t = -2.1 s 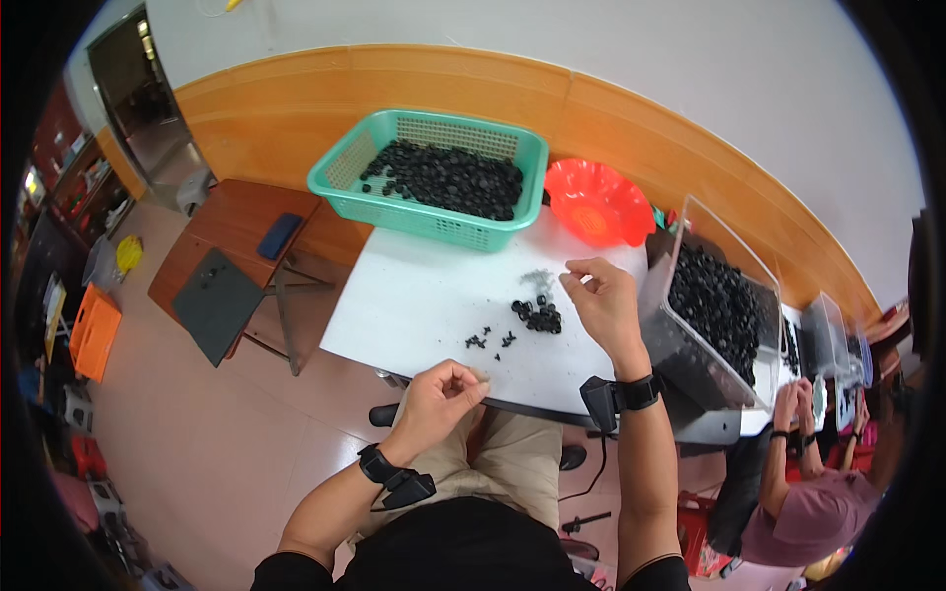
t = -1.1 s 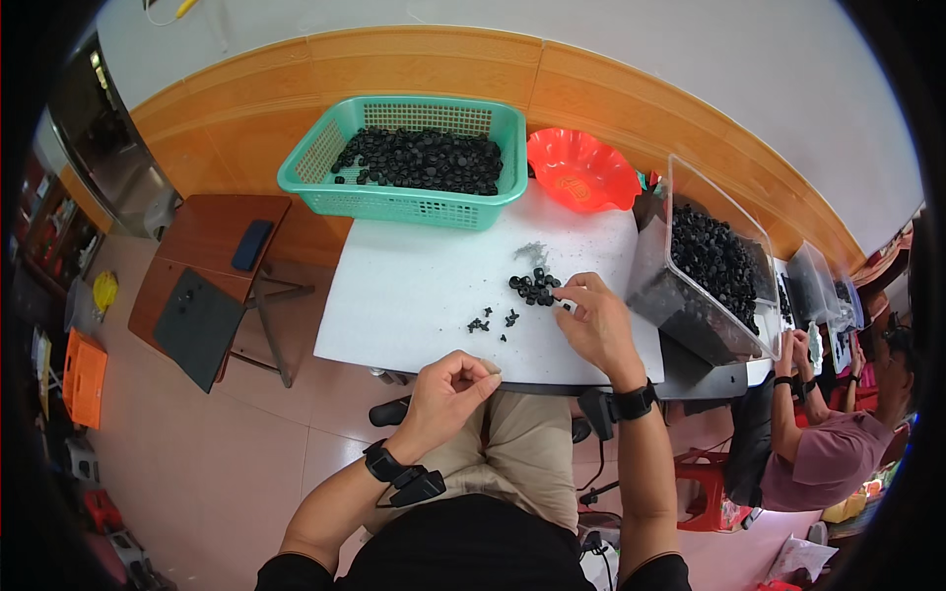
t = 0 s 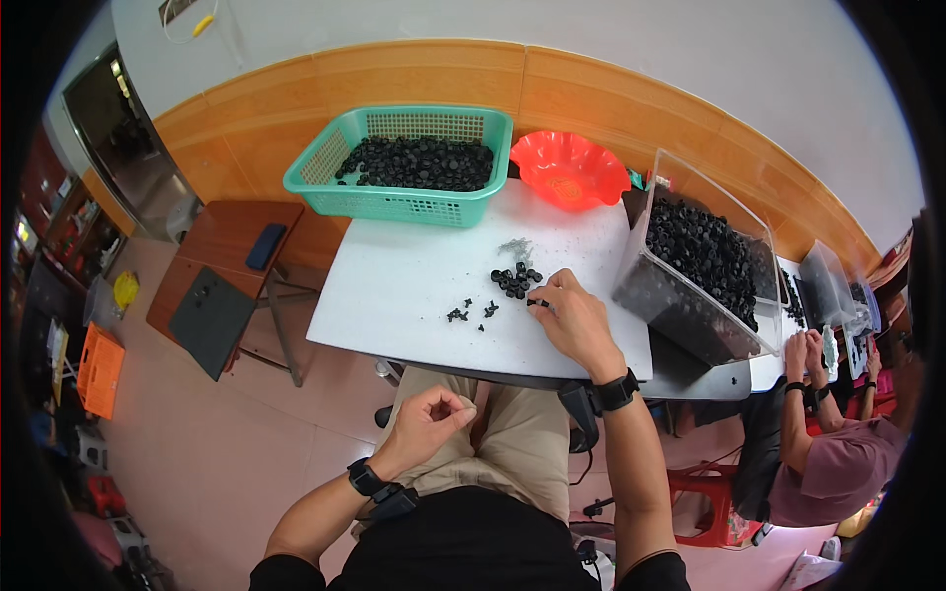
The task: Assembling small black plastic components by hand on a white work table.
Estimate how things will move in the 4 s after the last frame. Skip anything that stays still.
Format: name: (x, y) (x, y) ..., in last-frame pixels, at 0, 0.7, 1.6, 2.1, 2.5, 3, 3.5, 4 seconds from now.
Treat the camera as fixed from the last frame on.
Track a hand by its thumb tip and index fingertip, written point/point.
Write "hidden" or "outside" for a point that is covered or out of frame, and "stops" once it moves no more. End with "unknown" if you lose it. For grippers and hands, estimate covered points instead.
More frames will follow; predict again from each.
small black plastic insert: (532, 301) (535, 319) (491, 416) (484, 421) (478, 426) (469, 432) (466, 398) (473, 414)
tiny metal spring: hidden hidden hidden hidden hidden hidden (538, 313) (477, 414)
left hand: (470, 413)/(463, 413) (494, 386)/(486, 384) (494, 391)/(507, 396) (477, 429)/(488, 422) (460, 436)/(474, 426) (468, 439)/(476, 425) (468, 411)/(473, 393) (471, 420)/(479, 402)
right hand: (538, 310)/(537, 300) (540, 315)/(543, 312) (566, 372)/(569, 365) (562, 268)/(557, 259) (550, 254)/(542, 252) (553, 256)/(548, 252) (543, 313)/(539, 306) (484, 426)/(479, 410)

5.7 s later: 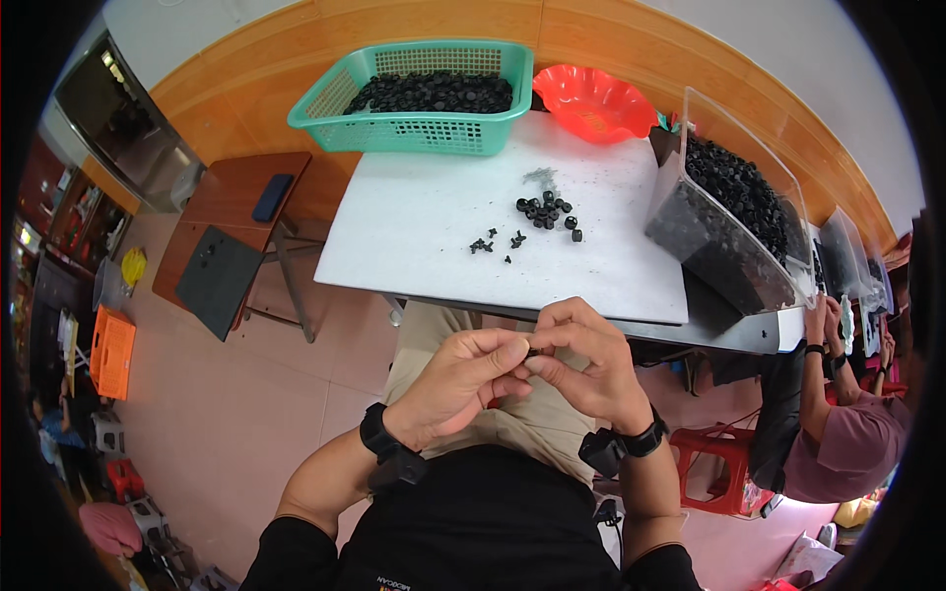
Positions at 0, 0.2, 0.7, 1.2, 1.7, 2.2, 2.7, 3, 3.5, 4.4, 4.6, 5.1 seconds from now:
small black plastic insert: (531, 353) (534, 352) (537, 345) (538, 338) (544, 337) (581, 320) (633, 321) (635, 320) (630, 317) (600, 313) (596, 316) (584, 318)
round black plastic cap: (576, 235) (576, 235) (576, 235) (576, 235) (576, 235) (576, 235) (577, 248) (577, 256) (577, 270) (566, 302) stops
tiny metal spring: hidden hidden (537, 337) (549, 331) (561, 324) (572, 318) (625, 316) (629, 316) (622, 311) (592, 309) (588, 312) (577, 314)
left hand: (515, 342)/(537, 348) (520, 346)/(535, 339) (518, 336)/(537, 323) (523, 335)/(537, 325) (528, 338)/(535, 325) (562, 309)/(563, 288) (575, 250)/(574, 231) (573, 247)/(573, 237) (578, 280)/(580, 265) (554, 309)/(565, 288) (554, 313)/(564, 289) (548, 314)/(557, 294)
right hand: (532, 362)/(530, 342) (538, 365)/(526, 335) (536, 359)/(537, 318) (540, 351)/(544, 332) (542, 350)/(552, 329) (578, 330)/(595, 312) (627, 328)/(636, 313) (630, 329)/(637, 315) (626, 325)/(632, 310) (593, 323)/(604, 304) (589, 325)/(600, 305) (578, 329)/(593, 309)

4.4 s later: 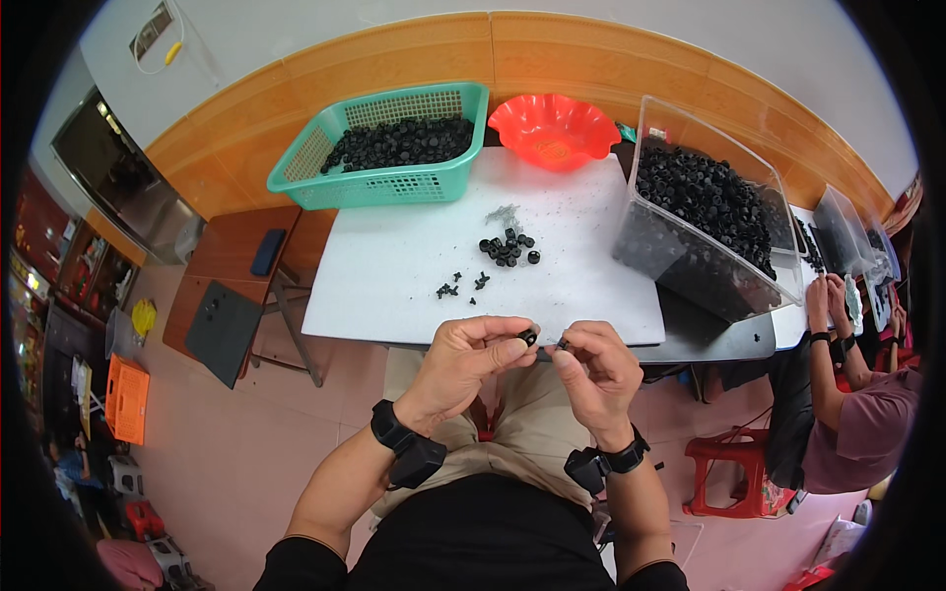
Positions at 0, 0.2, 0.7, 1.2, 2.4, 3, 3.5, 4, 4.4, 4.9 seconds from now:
small black plastic insert: (562, 344) (557, 348) (542, 352) (531, 353) (532, 358) (530, 362) (531, 370) (532, 369) (531, 373) (527, 384)
round black plastic cap: (528, 337) (528, 341) (520, 343) (518, 345) (524, 355) (525, 360) (527, 370) (528, 369) (528, 373) (525, 385)
tiny metal spring: (553, 341) (548, 345) (535, 349) hidden hidden hidden hidden hidden hidden hidden
left hand: (515, 345)/(525, 323) (514, 349)/(524, 325) (507, 350)/(516, 330) (501, 353)/(514, 331) (507, 357)/(519, 344) (510, 362)/(524, 349) (514, 373)/(526, 360) (518, 373)/(529, 362) (517, 374)/(529, 368) (518, 384)/(523, 376)
right hand: (556, 354)/(564, 335) (551, 357)/(560, 337) (539, 362)/(549, 342) (528, 362)/(534, 339) (531, 369)/(533, 345) (530, 373)/(533, 355) (531, 381)/(535, 366) (534, 377)/(538, 364) (532, 379)/(539, 372) (523, 395)/(529, 377)

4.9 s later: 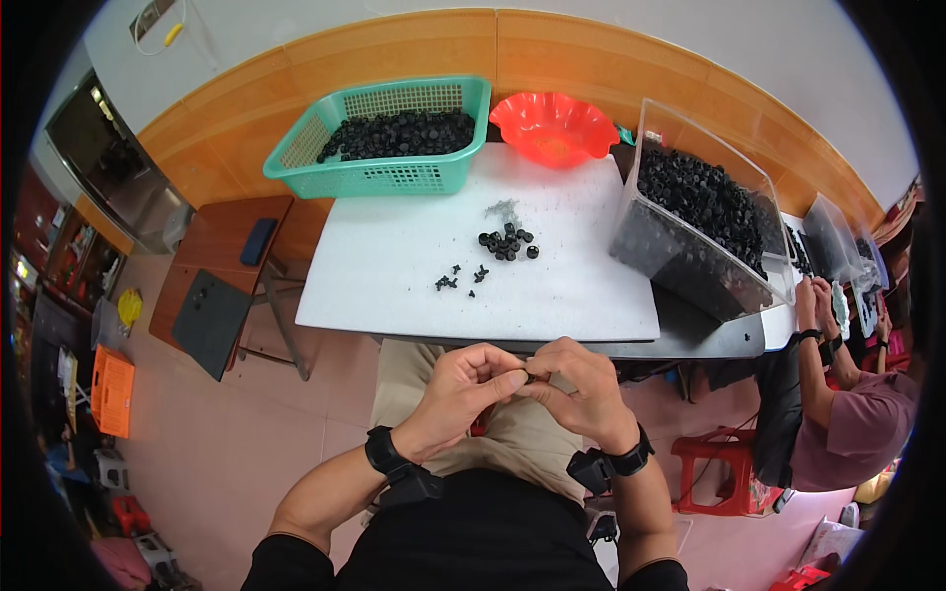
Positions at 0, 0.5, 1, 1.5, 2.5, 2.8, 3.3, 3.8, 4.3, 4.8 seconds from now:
small black plastic insert: (528, 377) (519, 387) (514, 216) hidden hidden hidden hidden hidden hidden hidden
round black plastic cap: (526, 377) (518, 387) (512, 216) hidden hidden hidden hidden hidden hidden hidden
small black plastic insert: hidden hidden hidden hidden (536, 282) (507, 345) (498, 352) (504, 356) (485, 342) (478, 329)
left hand: (518, 377)/(523, 368) (505, 389)/(500, 375) (460, 368)/(460, 367) (444, 361)/(443, 359) (477, 344)/(481, 334) (494, 339)/(502, 329) (485, 350)/(496, 341) (491, 356)/(501, 349) (472, 341)/(481, 333) (466, 328)/(476, 320)
right hand: (523, 387)/(531, 369) (511, 396)/(507, 378) (503, 231)/(511, 208) (539, 218)/(540, 212) (540, 290)/(539, 279) (512, 354)/(510, 332) (544, 239)/(545, 239) (540, 242)/(540, 235) (561, 240)/(562, 229) (561, 270)/(558, 262)

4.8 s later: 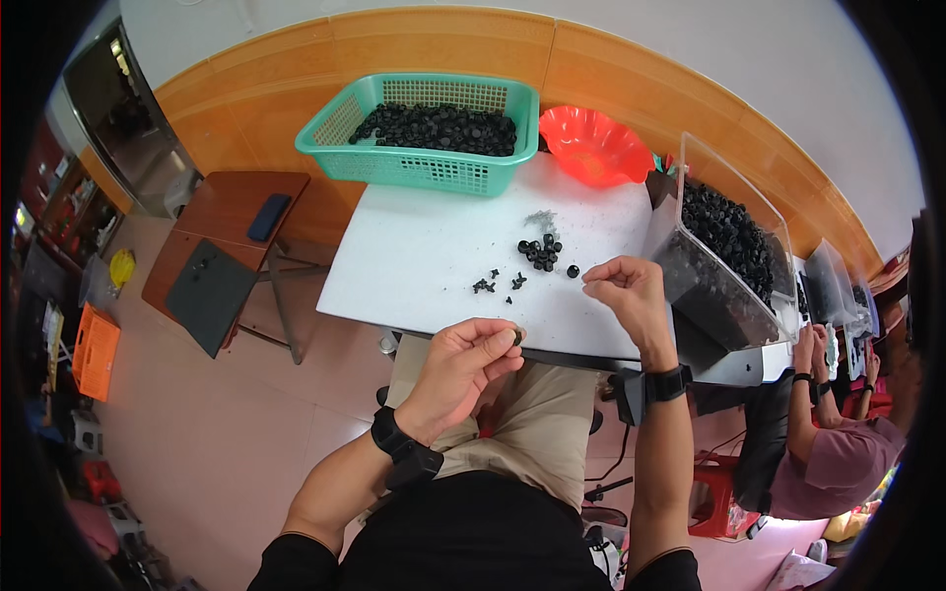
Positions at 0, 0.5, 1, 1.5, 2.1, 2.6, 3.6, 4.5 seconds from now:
small black plastic insert: (516, 337) (524, 341) (531, 351) (533, 353) (539, 359) (542, 360) (550, 350) (620, 347)
tiny metal spring: (582, 282) (533, 347) (537, 353) hidden hidden hidden (551, 343) hidden
left hand: (504, 334)/(514, 328) (506, 335)/(517, 327) (516, 350)/(525, 340) (522, 356)/(530, 344) (529, 362)/(538, 349) (529, 358)/(539, 352) (539, 347)/(545, 335) (566, 281)/(564, 267)
right hand: (593, 287)/(590, 279) (542, 352)/(532, 339) (545, 357)/(536, 351) (543, 358)/(539, 351) (546, 373)/(544, 349) (542, 372)/(544, 347) (550, 361)/(560, 347) (615, 354)/(624, 341)

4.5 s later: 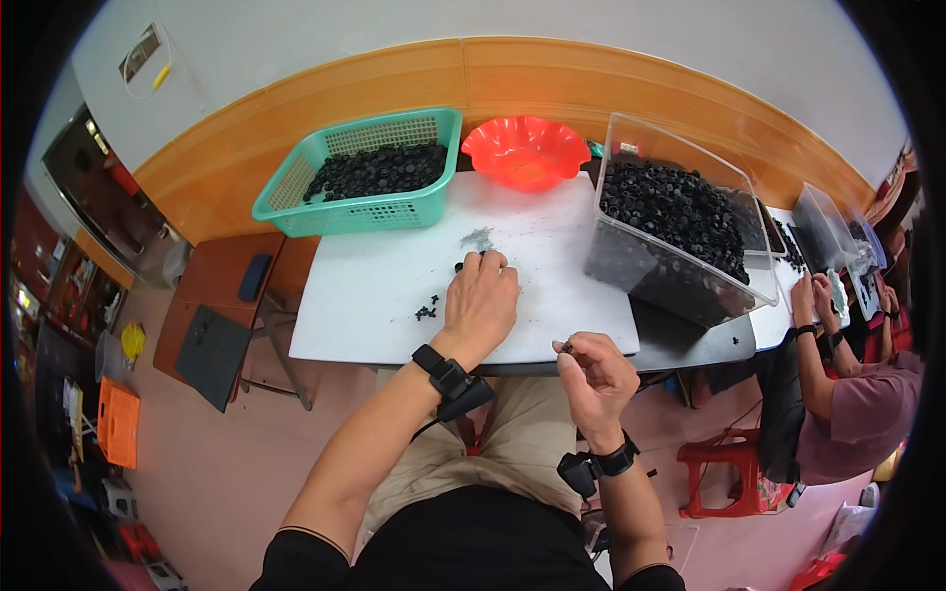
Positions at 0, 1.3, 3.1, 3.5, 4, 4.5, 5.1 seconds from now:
small black plastic insert: (566, 349) (534, 342) (493, 356) (486, 358) (488, 358) (489, 360) (489, 366)
round black plastic cap: hidden (519, 350) (478, 348) (479, 351) (481, 353) (483, 357) (485, 364)
left hand: (513, 292)/(510, 279) (508, 349)/(521, 338) (462, 348)/(475, 344) (458, 348)/(478, 347) (463, 349)/(483, 350) (466, 357)/(476, 356) (468, 361)/(481, 362)
right hand: (562, 357)/(568, 342) (534, 349)/(536, 336) (494, 366)/(496, 348) (488, 367)/(489, 348) (487, 368)/(487, 349) (487, 371)/(491, 355) (488, 377)/(492, 361)

